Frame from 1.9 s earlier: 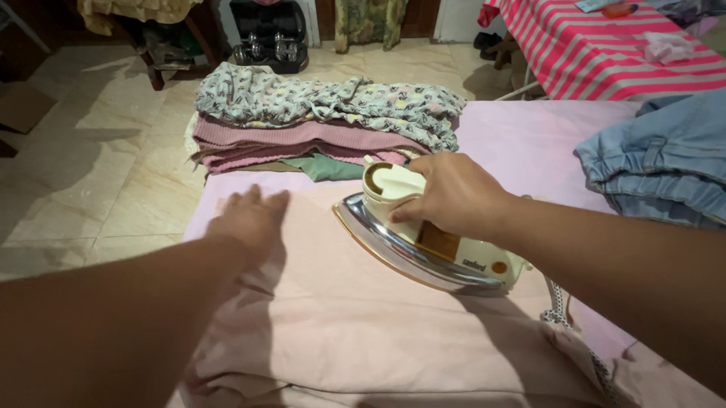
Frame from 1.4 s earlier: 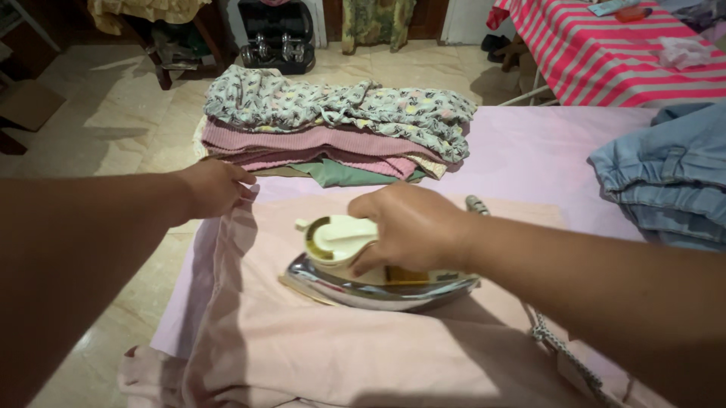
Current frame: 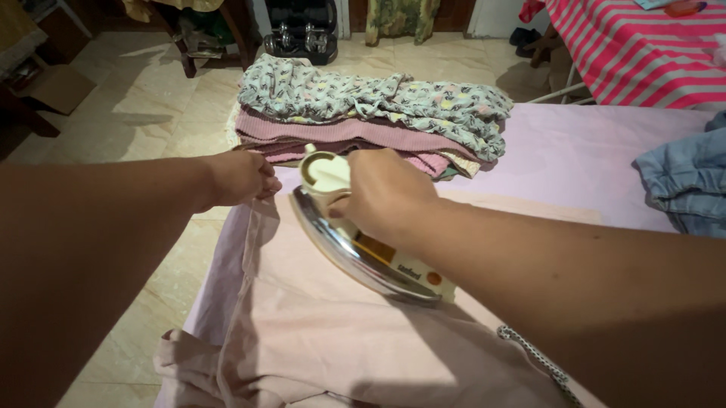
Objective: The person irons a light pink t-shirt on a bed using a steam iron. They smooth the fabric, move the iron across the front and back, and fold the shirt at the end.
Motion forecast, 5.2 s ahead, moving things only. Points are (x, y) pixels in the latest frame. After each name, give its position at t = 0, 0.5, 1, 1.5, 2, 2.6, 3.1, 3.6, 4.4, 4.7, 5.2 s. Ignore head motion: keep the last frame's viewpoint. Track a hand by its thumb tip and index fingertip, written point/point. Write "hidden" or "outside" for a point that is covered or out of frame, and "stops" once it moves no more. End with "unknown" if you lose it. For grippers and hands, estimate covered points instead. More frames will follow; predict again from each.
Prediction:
cream and chrome clothes iron: (370, 238) (521, 250) (640, 260) (669, 304) (647, 279) (602, 233) (651, 242) (702, 255) (685, 276) outside outside
light pink t-shirt: (374, 323) (425, 312) (425, 312) (425, 312) (425, 312) (425, 312) (425, 312) (425, 312) (425, 312) (425, 312) (434, 318)
left hand: (275, 179)/(277, 182) (337, 225)/(310, 191) (345, 251)/(305, 199) (337, 252)/(301, 198) (360, 223)/(384, 194) (336, 222)/(384, 192) (336, 226)/(384, 193) (337, 230)/(385, 191) (311, 250)/(287, 210) (306, 263)/(260, 234) (282, 319)/(294, 281)
right hand: (330, 217)/(359, 191) (457, 213)/(478, 191) (554, 212)/(594, 173) (551, 279)/(545, 245) (500, 267)/(504, 221) (474, 217)/(494, 190) (507, 226)/(531, 197) (545, 241)/(546, 210) (564, 212)/(614, 201) (616, 215)/(675, 212) (650, 210)/(694, 213)

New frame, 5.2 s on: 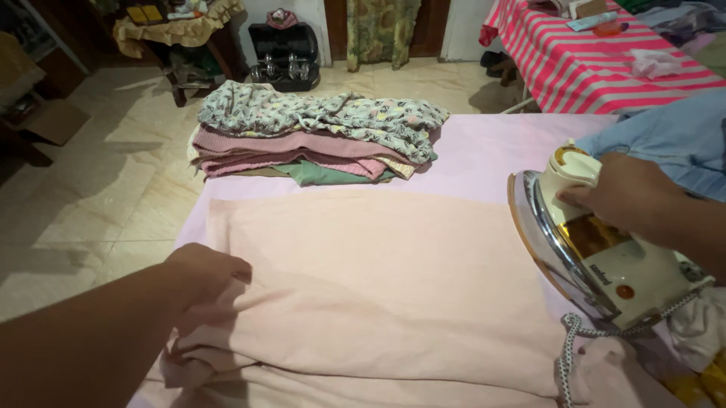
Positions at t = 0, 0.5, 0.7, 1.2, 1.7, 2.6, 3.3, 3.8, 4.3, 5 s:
cream and chrome clothes iron: (599, 240) (584, 228) (544, 206) stops
light pink t-shirt: (374, 306) (371, 299) (359, 294) (346, 283) (365, 256) (361, 258) (345, 215) (347, 213) (352, 256) (372, 268)
left hand: (233, 311)/(248, 277) (221, 232)/(217, 251) (251, 241)/(242, 269) (247, 258)/(262, 281) (210, 119)/(231, 137) (269, 225)/(260, 243) (179, 109)/(170, 87) (201, 111)/(206, 112) (272, 228)/(266, 197) (270, 281)/(268, 270)
right hand: (561, 200)/(600, 201) (529, 214)/(541, 170) (509, 317)/(528, 311) (484, 318)/(504, 317) (532, 143)/(528, 133) (476, 239)/(467, 206) (551, 101)/(532, 93) (519, 110)/(512, 116) (453, 229)/(460, 225) (472, 260)/(464, 249)

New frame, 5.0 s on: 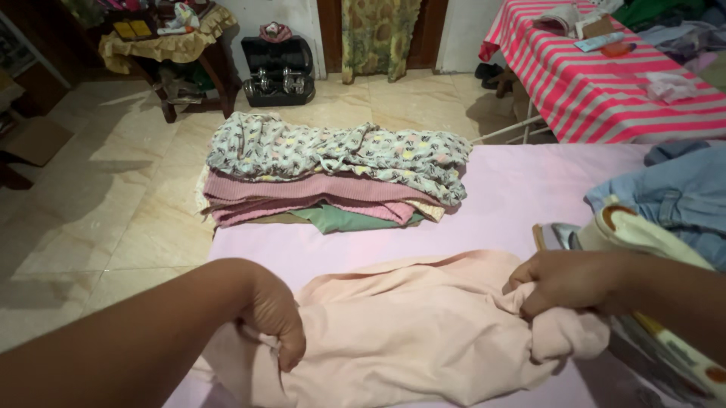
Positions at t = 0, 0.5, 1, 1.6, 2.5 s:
light pink t-shirt: (408, 331) (408, 220) (381, 74) (361, 124) (341, 137)
left hand: (295, 358)/(288, 336) (307, 241)/(323, 258) (288, 96)/(288, 109) (214, 121)/(195, 122) (197, 159)/(202, 161)
right hand: (522, 321)/(505, 301) (541, 235)/(530, 217) (514, 113)/(517, 115) (531, 122)/(542, 124) (487, 138)/(479, 134)

